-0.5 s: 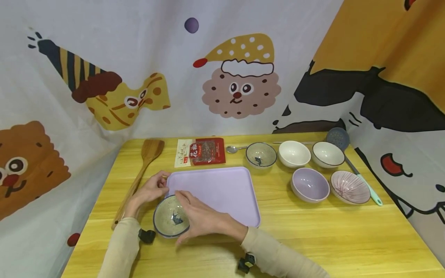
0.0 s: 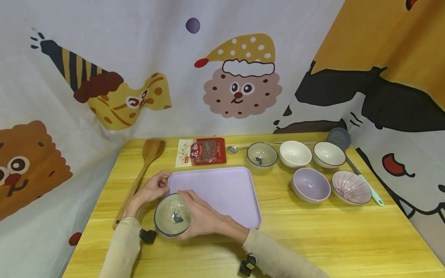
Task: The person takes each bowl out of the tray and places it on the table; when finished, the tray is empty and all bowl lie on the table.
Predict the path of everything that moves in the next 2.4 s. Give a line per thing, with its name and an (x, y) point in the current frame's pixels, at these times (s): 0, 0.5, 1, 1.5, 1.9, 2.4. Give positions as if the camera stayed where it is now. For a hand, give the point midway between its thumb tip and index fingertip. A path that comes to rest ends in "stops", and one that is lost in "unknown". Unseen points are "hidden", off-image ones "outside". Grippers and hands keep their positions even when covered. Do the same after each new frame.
beige bowl with blue rim and fish motif: (172, 215) (185, 200) (216, 183) (247, 177) (265, 181) (270, 186)
right hand: (177, 216) (189, 201) (218, 184) (249, 178) (269, 182) (275, 188)

